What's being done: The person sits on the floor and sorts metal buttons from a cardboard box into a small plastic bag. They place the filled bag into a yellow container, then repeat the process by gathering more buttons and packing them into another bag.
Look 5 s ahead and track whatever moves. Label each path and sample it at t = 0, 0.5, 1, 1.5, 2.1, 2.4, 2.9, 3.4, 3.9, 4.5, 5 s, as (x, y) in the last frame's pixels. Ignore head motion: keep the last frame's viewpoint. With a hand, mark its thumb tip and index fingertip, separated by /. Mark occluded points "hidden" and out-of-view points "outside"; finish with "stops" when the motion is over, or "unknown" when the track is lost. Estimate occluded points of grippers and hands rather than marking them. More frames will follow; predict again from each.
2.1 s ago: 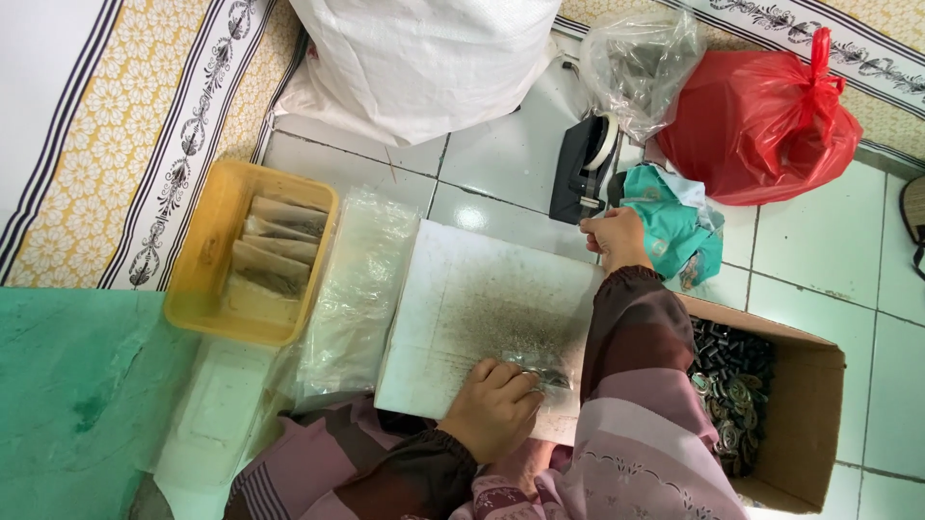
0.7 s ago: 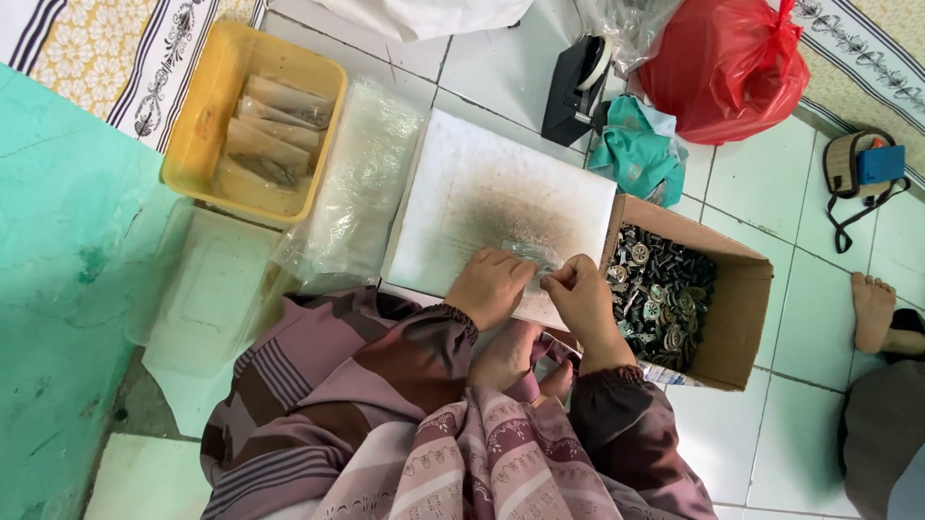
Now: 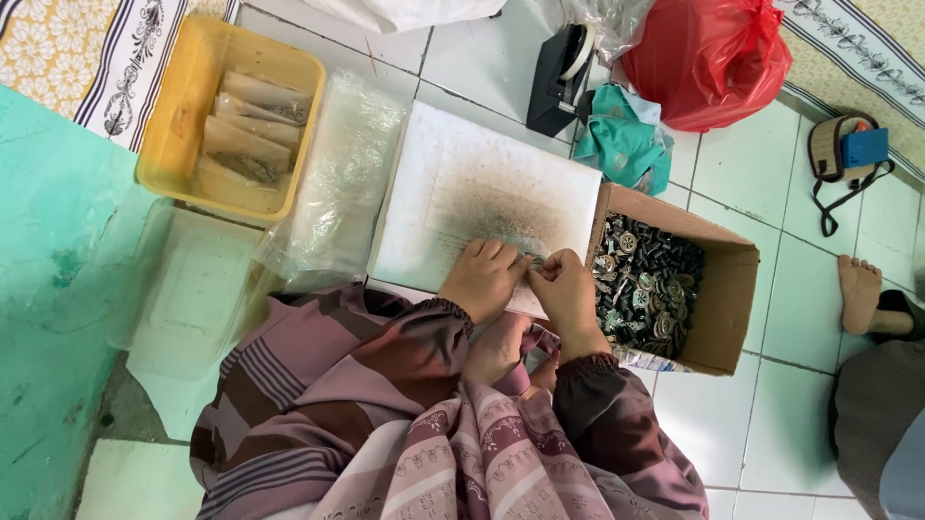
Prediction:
small clear plastic bag of metal pieces: (526, 261) (534, 273) (525, 263) (471, 276) (242, 158) (246, 146) (254, 163) (256, 171) stops
left hand: (523, 270)/(523, 264) (513, 270)/(519, 258) (513, 276)/(507, 275) (449, 275)/(451, 277) (195, 147)/(189, 165) (218, 161)/(222, 168) (231, 163)/(233, 161) (439, 361)/(443, 318) (552, 390)/(562, 370) (586, 374)/(600, 347) (582, 356)/(590, 346)
right hand: (525, 267)/(546, 272) (533, 283)/(564, 269) (529, 296)/(537, 270) (490, 277)/(488, 270) (277, 149)/(278, 150) (266, 169)/(267, 169) (272, 161)/(272, 158) (445, 336)/(445, 321) (612, 349)/(619, 330) (601, 342)/(591, 344) (611, 335)/(599, 336)

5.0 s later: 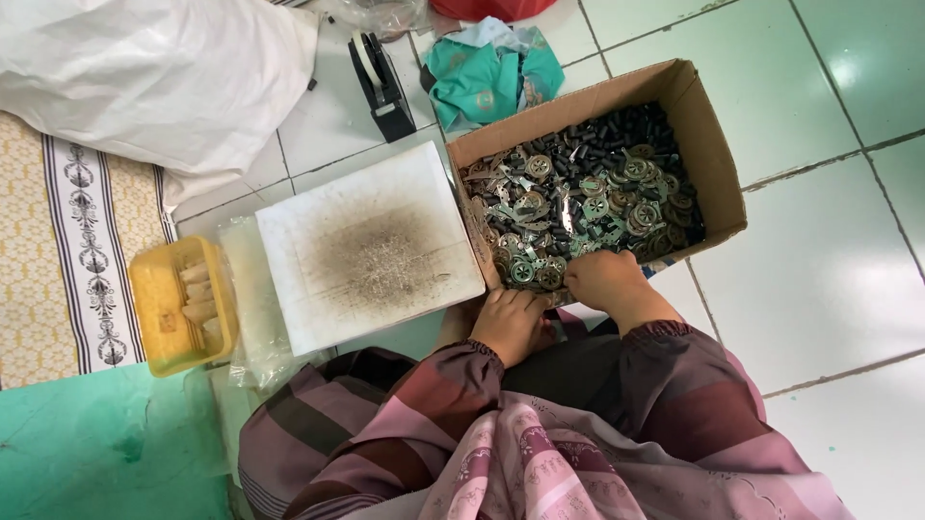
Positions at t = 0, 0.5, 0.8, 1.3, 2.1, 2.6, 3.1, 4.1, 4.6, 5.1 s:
left hand: (541, 319)/(545, 304) (542, 315)/(545, 294) (545, 324)/(542, 297) (546, 329)/(542, 297) (545, 329)/(543, 296) (544, 327)/(542, 297) (544, 328)/(541, 296) (543, 328)/(541, 296) (542, 329)/(541, 292) (504, 276)/(527, 265)
right hand: (573, 275)/(573, 281) (559, 274)/(552, 264) (537, 268)/(534, 255) (563, 271)/(557, 262) (570, 259)/(575, 249) (545, 250)/(538, 251) (564, 244)/(564, 242) (557, 240)/(553, 228) (546, 244)/(550, 241) (524, 283)/(529, 287)

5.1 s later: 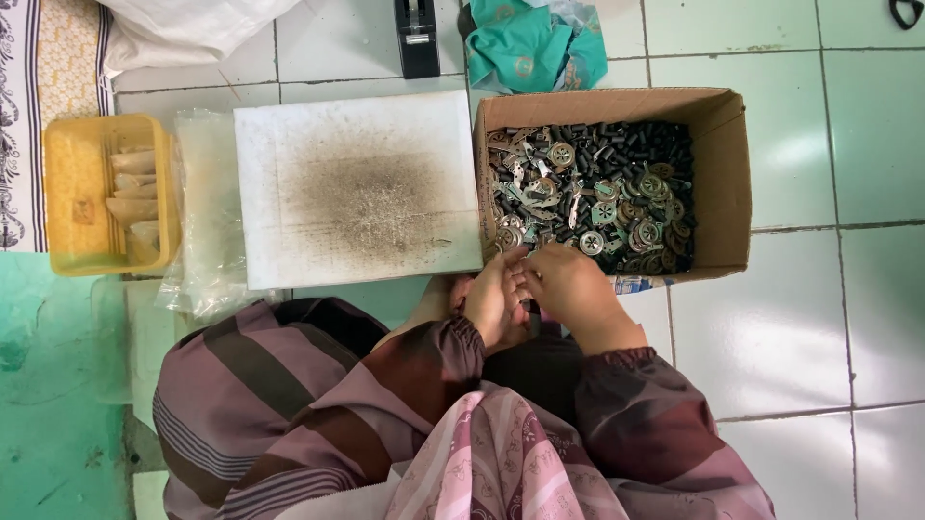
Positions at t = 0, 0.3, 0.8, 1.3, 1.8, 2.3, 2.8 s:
left hand: (505, 255)/(529, 251) (513, 242)/(509, 256) (513, 262)/(530, 270) stops
right hand: (531, 269)/(534, 274) (516, 276)/(506, 269) (550, 211)/(548, 206) (542, 224)/(540, 214) (540, 237)/(541, 212) (540, 233)/(544, 218) (544, 233)/(545, 230)

